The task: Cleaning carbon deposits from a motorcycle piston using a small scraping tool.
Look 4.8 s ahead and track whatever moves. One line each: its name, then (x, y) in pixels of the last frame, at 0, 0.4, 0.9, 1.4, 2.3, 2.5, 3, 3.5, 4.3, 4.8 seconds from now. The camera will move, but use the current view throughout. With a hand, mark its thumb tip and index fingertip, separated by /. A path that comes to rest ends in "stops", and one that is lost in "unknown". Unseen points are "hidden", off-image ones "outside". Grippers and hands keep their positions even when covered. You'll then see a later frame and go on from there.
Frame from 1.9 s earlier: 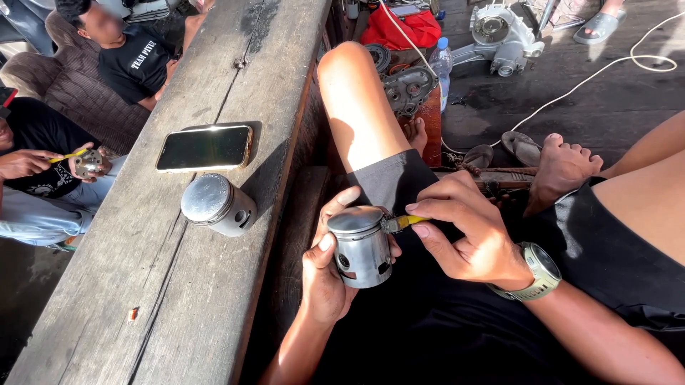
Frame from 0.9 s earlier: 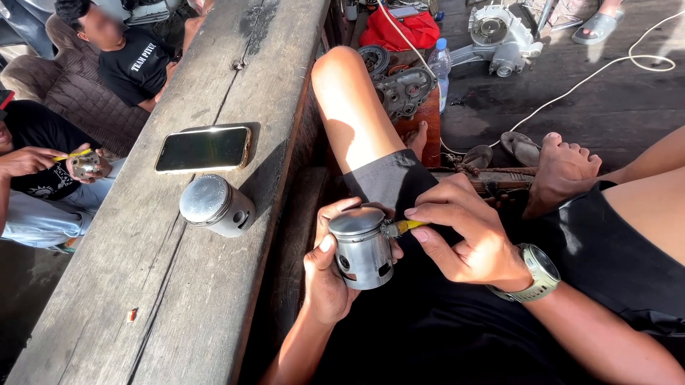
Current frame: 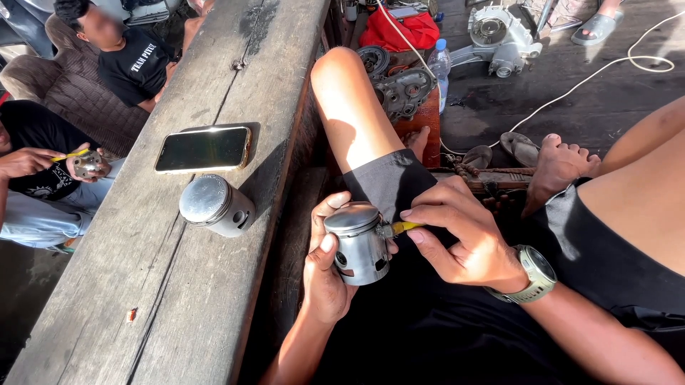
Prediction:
silver metal piston: (358, 245) (355, 243) (349, 244) (347, 242) (350, 241) (349, 241) (348, 244) (346, 246) (348, 236) (347, 234)
small yellow-handled wire brush: (406, 226) (401, 225) (396, 228) (391, 228) (399, 226) (399, 225) (395, 228) (394, 231) (389, 232) (390, 224)
left hand: (332, 239)/(347, 198) (329, 240)/(340, 198) (320, 241)/(333, 200) (317, 240)/(328, 194) (315, 232)/(339, 177) (319, 235)/(344, 179) (321, 240)/(348, 186) (323, 245)/(340, 199) (339, 231)/(343, 190) (328, 223)/(349, 190)
right hand: (412, 231)/(407, 217) (410, 228)/(405, 218) (402, 234)/(398, 221) (400, 230)/(386, 218) (409, 227)/(395, 215) (409, 225)/(395, 214) (404, 229)/(390, 221) (406, 232)/(392, 222) (399, 231)/(387, 226) (402, 223)/(391, 218)

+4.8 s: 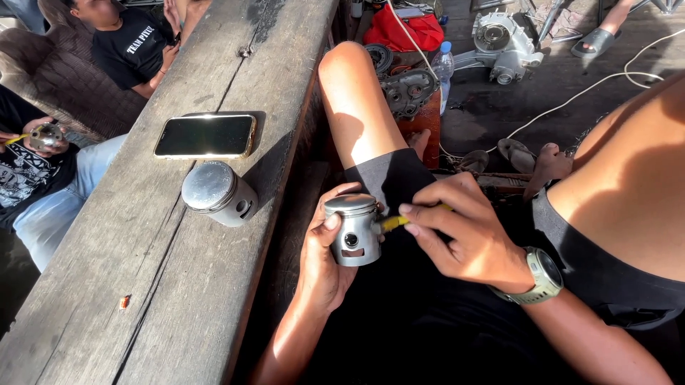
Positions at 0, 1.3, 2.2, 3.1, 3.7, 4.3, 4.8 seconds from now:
silver metal piston: (353, 230) (361, 226) (366, 218) (362, 219) (362, 219) (351, 206) (352, 210)
small yellow-handled wire brush: (399, 221) (406, 210) (409, 216) (405, 219) (406, 220) (417, 201) (414, 203)
left hand: (335, 217)/(357, 185) (352, 228)/(352, 178) (385, 237)/(351, 176) (366, 224)/(349, 174) (340, 212)/(349, 173) (314, 192)/(360, 182) (322, 199)/(358, 187)
right hand: (412, 220)/(401, 215) (417, 208)/(404, 203) (417, 214)/(405, 211) (412, 217)/(402, 215) (418, 218)/(402, 214) (428, 203)/(415, 192) (426, 203)/(413, 193)

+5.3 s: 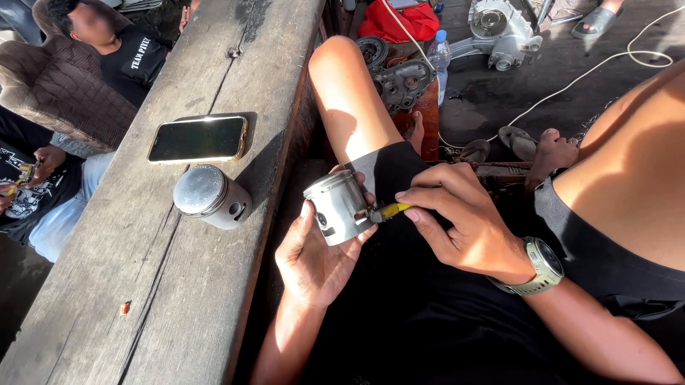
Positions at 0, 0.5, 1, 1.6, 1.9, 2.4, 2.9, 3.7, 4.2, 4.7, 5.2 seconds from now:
silver metal piston: (340, 207) (342, 213) (344, 216) (344, 217) (345, 218) (347, 218) stops
small yellow-handled wire brush: (398, 209) (387, 229) (389, 218) (390, 218) (390, 218) (381, 240) (386, 228) (383, 238) (392, 221) (386, 234) (389, 229)
left hand: (306, 206)/(340, 169) (319, 206)/(335, 171) (330, 204)/(335, 171) (316, 198)/(337, 171) (316, 200)/(339, 173) (322, 203)/(343, 176) stops
right hand: (411, 206)/(395, 199) (402, 221)/(383, 223) (408, 217)/(389, 216) (407, 215)/(390, 214) (406, 217)/(389, 216) (393, 242)/(382, 243) (398, 229)/(389, 228) (397, 235)/(385, 237) (405, 222)/(395, 220) (399, 234)/(390, 233) (402, 227)/(392, 226)

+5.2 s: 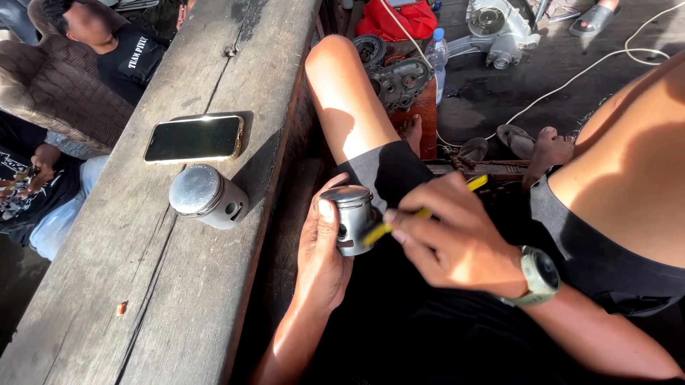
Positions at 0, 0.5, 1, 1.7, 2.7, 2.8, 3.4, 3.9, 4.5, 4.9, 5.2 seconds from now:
small yellow-handled wire brush: (385, 228) (393, 214) (383, 235) (377, 241) (384, 231) (390, 222) (387, 227) (400, 206) (404, 205) (407, 200) (408, 198)
left hand: (324, 203)/(341, 178) (324, 203)/(343, 178) (315, 199)/(346, 178) (322, 201)/(346, 176) (320, 202)/(348, 177) (315, 204)/(346, 177) (325, 206)/(347, 178) (335, 210)/(344, 180) (354, 235)/(343, 180) (368, 237)/(345, 179) (372, 238)/(344, 179)
right hand: (398, 226)/(388, 225) (406, 215)/(396, 213) (396, 233)/(384, 233) (396, 236)/(379, 240) (397, 226)/(391, 222) (399, 221)/(395, 217) (398, 224)/(392, 222) (411, 207)/(409, 204) (414, 206)/(412, 201) (414, 205)/(412, 202) (418, 201)/(414, 196)

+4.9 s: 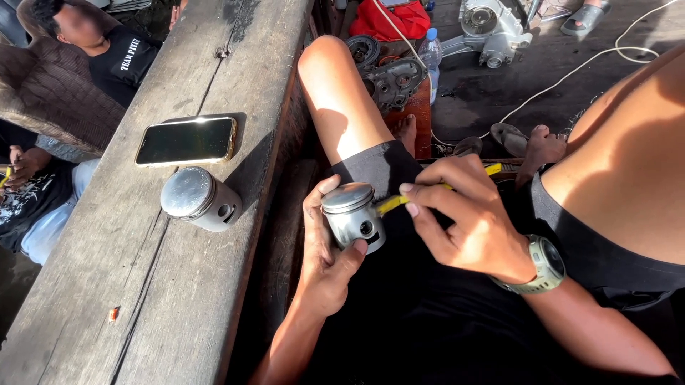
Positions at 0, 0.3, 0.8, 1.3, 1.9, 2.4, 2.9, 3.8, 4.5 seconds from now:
small yellow-handled wire brush: (400, 200) (402, 198) (391, 219) (402, 200) (406, 196) (395, 217) (409, 195) stops
left hand: (361, 238)/(339, 180) (366, 238)/(338, 180) (374, 239)/(341, 179) (376, 235)/(339, 174) (380, 235)/(335, 171) (391, 240)/(345, 172) stops
right hand: (408, 205)/(405, 202) (412, 201)/(408, 196) (402, 217)/(400, 218) (413, 203)/(409, 199) (421, 196)/(413, 190) (405, 216)/(405, 216) (421, 196)/(415, 188) (418, 202)/(414, 199) (419, 201)/(413, 196)

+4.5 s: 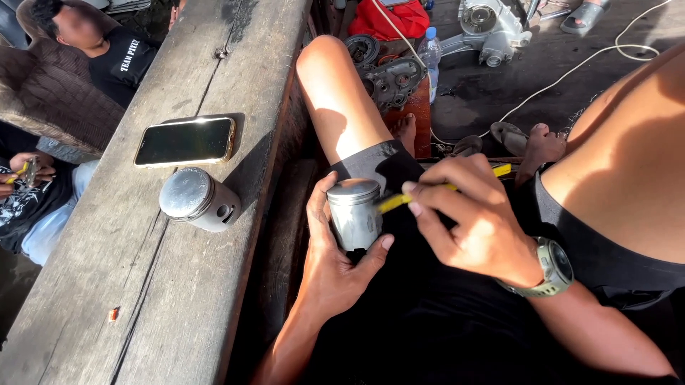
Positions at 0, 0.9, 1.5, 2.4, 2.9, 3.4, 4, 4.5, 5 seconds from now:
small yellow-handled wire brush: (402, 199) (384, 220) (385, 217) (396, 200) (386, 216) (396, 200) (395, 200) (379, 214) (398, 198)
right hand: (416, 200)/(409, 196) (396, 217)/(392, 218) (395, 215)/(393, 216) (408, 201)/(404, 198) (395, 215)/(393, 212) (408, 201)/(404, 199) (410, 200)/(404, 196) (394, 214)/(388, 210) (412, 199)/(404, 194)

